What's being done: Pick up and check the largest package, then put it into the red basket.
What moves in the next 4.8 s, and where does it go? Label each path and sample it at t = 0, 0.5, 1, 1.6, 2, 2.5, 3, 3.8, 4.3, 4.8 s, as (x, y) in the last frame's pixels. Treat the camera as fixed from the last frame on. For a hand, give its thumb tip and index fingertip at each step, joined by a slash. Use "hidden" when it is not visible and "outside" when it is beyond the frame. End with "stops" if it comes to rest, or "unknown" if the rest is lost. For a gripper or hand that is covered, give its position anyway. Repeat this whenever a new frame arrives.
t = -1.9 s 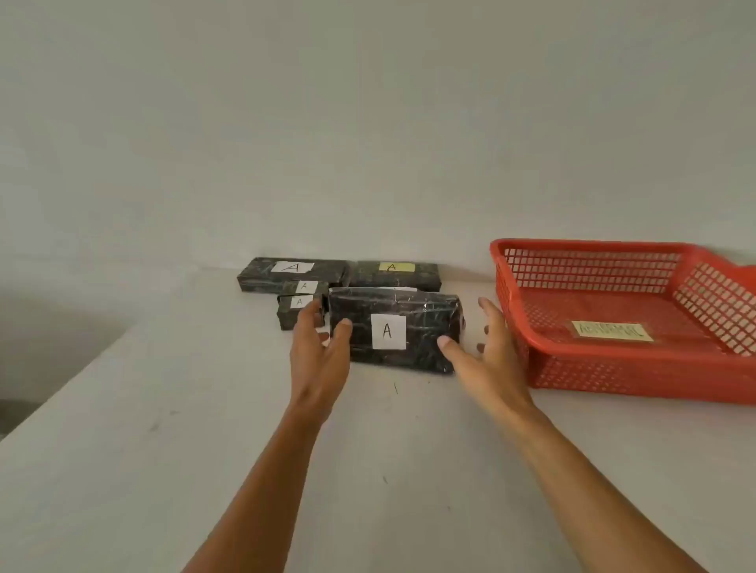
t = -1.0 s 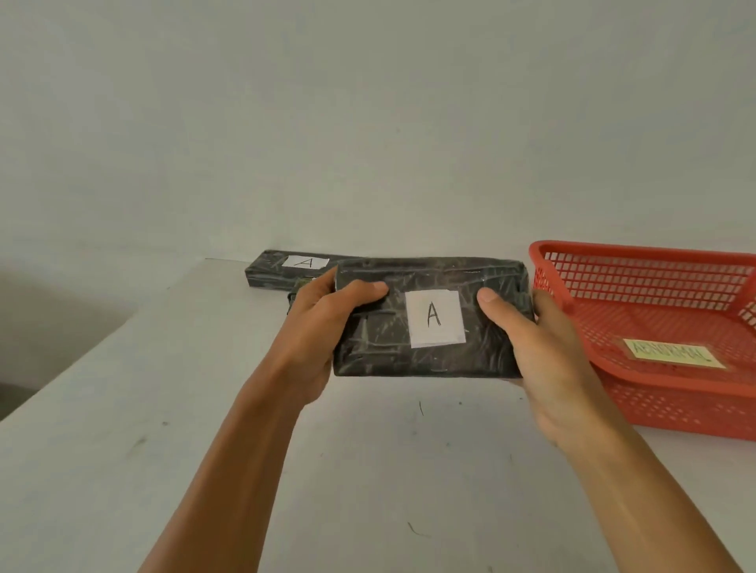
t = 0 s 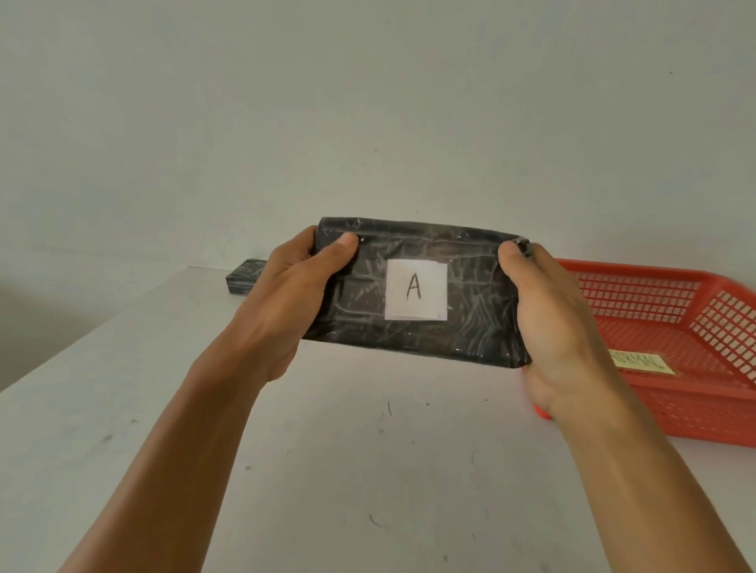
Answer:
large black wrapped package with white A label: (417, 292) (421, 249) (428, 260) (443, 266) (443, 261) (434, 252) (431, 249) (432, 261) (431, 261) (421, 233)
left hand: (353, 236)/(367, 246) (365, 263)/(363, 228) (416, 307)/(379, 205) (438, 253)/(368, 229) (422, 245)/(371, 218) (413, 245)/(365, 208) (405, 259)/(366, 211) (377, 221)/(368, 233) (391, 224)/(362, 220) (383, 222)/(331, 167)
right hand: (501, 245)/(475, 263) (483, 259)/(496, 216) (491, 245)/(496, 226) (489, 233)/(499, 229) (461, 255)/(491, 233) (465, 256)/(481, 240) (532, 222)/(494, 234) (515, 223)/(495, 245) (464, 241)/(487, 235) (506, 244)/(504, 191)

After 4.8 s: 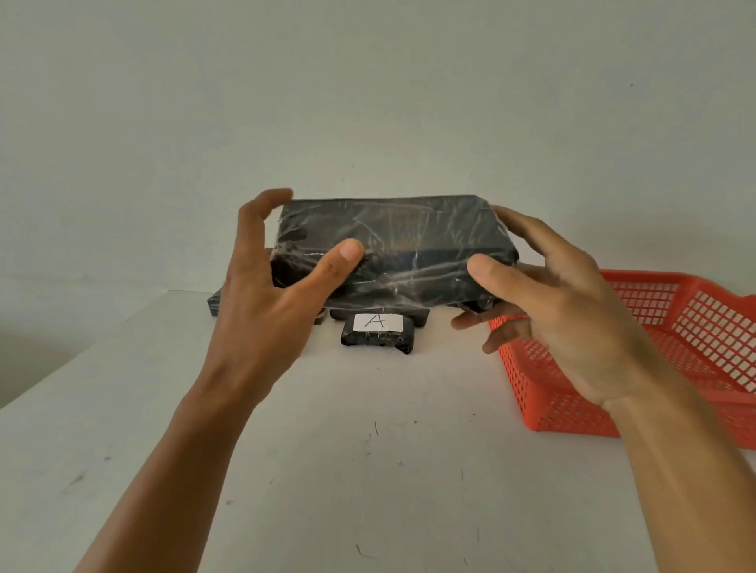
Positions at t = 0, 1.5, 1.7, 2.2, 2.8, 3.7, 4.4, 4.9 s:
large black wrapped package with white A label: (395, 252) (418, 281) (415, 280) (431, 273) (431, 269) (428, 260) (392, 281) (394, 260)
left hand: (353, 244)/(301, 189) (391, 298)/(334, 216) (367, 271)/(334, 240) (373, 285)/(349, 253) (381, 291)/(338, 237) (383, 273)/(348, 207) (370, 299)/(369, 244) (380, 278)/(370, 222)
right hand: (478, 260)/(475, 207) (516, 238)/(482, 248) (509, 215)/(483, 243) (487, 242)/(492, 253) (464, 289)/(481, 263) (441, 278)/(452, 252) (454, 287)/(428, 212) (403, 282)/(422, 217)

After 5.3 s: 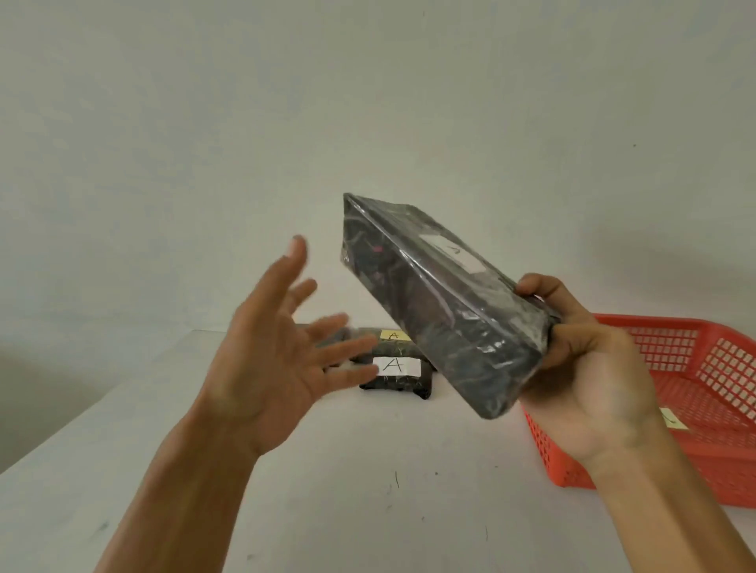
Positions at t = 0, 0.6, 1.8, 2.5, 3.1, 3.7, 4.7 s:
large black wrapped package with white A label: (443, 301) (399, 315) (423, 331) (411, 320) (439, 308) (581, 327) (573, 352)
left hand: (312, 245)/(324, 262) (314, 277)/(353, 292) (404, 299)/(415, 317) (392, 320)/(406, 300) (339, 320)/(379, 289) (548, 363)/(516, 323) (559, 356)/(545, 331)
right hand: (554, 374)/(523, 295) (488, 334)/(468, 330) (445, 324)/(434, 308) (437, 334)/(437, 293) (543, 299)/(519, 296) (703, 331)/(715, 355) (633, 352)/(649, 365)

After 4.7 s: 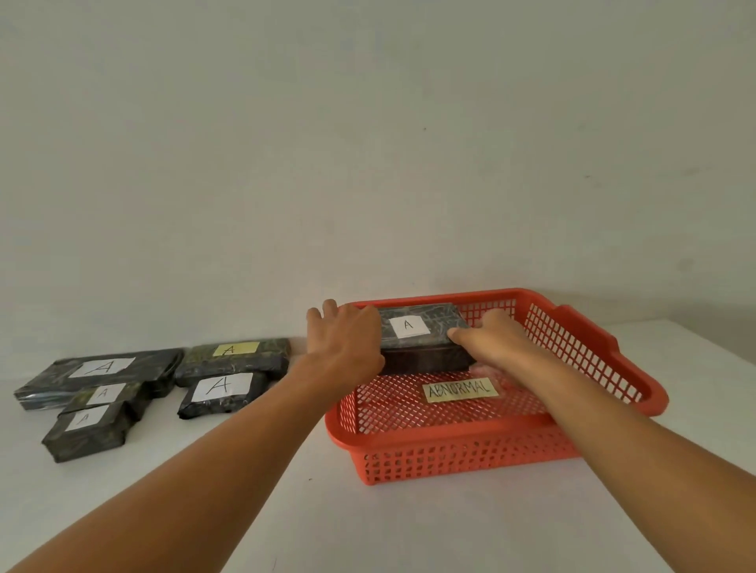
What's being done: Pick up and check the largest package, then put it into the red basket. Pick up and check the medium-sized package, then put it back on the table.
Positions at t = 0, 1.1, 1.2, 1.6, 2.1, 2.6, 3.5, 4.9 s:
large black wrapped package with white A label: (413, 337) (410, 337) (411, 338) (414, 342) (414, 346) (431, 341) (410, 350) (410, 350)
medium black wrapped package with white A label: (222, 393) (222, 393) (222, 393) (222, 393) (222, 393) (222, 393) (211, 402) outside
left hand: (378, 349)/(367, 324) (367, 351)/(364, 328) (367, 351)/(364, 330) (376, 348)/(370, 330) (367, 347)/(366, 331) (200, 356)/(216, 360) (139, 418)/(148, 408) (200, 553)/(197, 530)
right hand: (450, 332)/(465, 341) (439, 366)/(463, 342) (437, 368)/(464, 340) (443, 364)/(461, 347) (450, 371)/(466, 327) (326, 361)/(325, 337) (225, 419)/(242, 385) (222, 545)/(243, 546)

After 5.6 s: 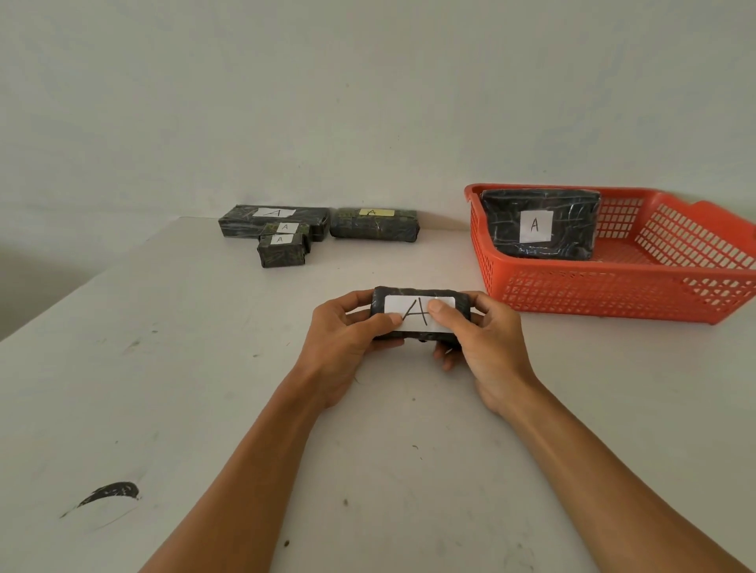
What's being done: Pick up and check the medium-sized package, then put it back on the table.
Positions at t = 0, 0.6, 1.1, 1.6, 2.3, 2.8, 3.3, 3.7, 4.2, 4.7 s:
left hand: (399, 318)/(394, 297) (394, 316)/(390, 301) (389, 314)/(378, 286) (394, 311)/(387, 290) (394, 309)/(398, 304) (383, 301)/(395, 308) (396, 298)/(396, 299) (395, 305)/(397, 306) (390, 304)/(399, 302) (384, 304)/(393, 304)
right hand: (432, 301)/(437, 304) (435, 313)/(429, 300) (425, 324)/(435, 281) (429, 305)/(430, 295) (435, 314)/(424, 309) (444, 303)/(427, 312) (438, 296)/(427, 305) (433, 309)/(428, 311) (448, 305)/(430, 314) (443, 315)/(431, 311)

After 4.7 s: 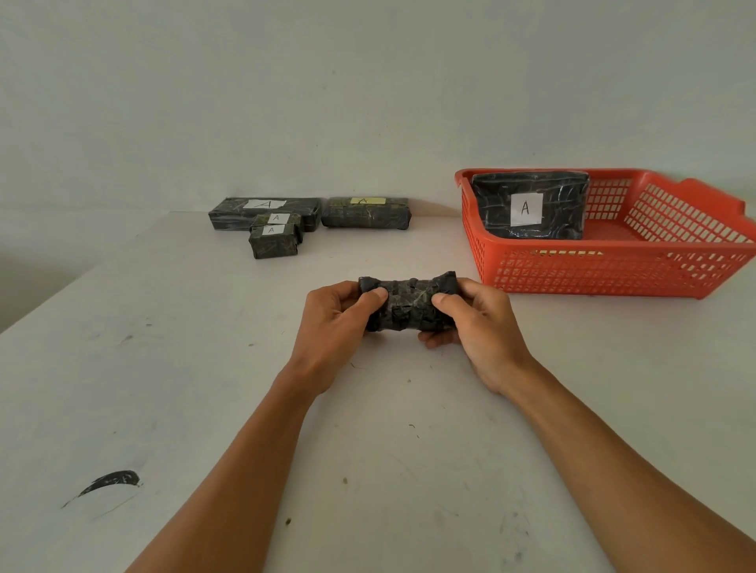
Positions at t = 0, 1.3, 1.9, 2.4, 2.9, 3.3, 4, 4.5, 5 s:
medium black wrapped package with white A label: (408, 304) (403, 289) (421, 294) (411, 290) (413, 295) (410, 296) (405, 285) (412, 298) (436, 315)
left hand: (377, 289)/(387, 288) (392, 305)/(378, 285) (394, 299)/(405, 278) (388, 299)/(393, 277) (397, 318)/(395, 287) (395, 322)/(393, 290) (390, 318)/(388, 278) (393, 285)/(366, 270) (396, 314)/(415, 279)
right hand: (436, 298)/(425, 295) (419, 307)/(437, 272) (437, 310)/(438, 267) (416, 304)/(425, 269) (423, 320)/(428, 281) (422, 322)/(424, 282) (432, 298)/(437, 272) (428, 320)/(430, 272) (452, 294)/(446, 266)

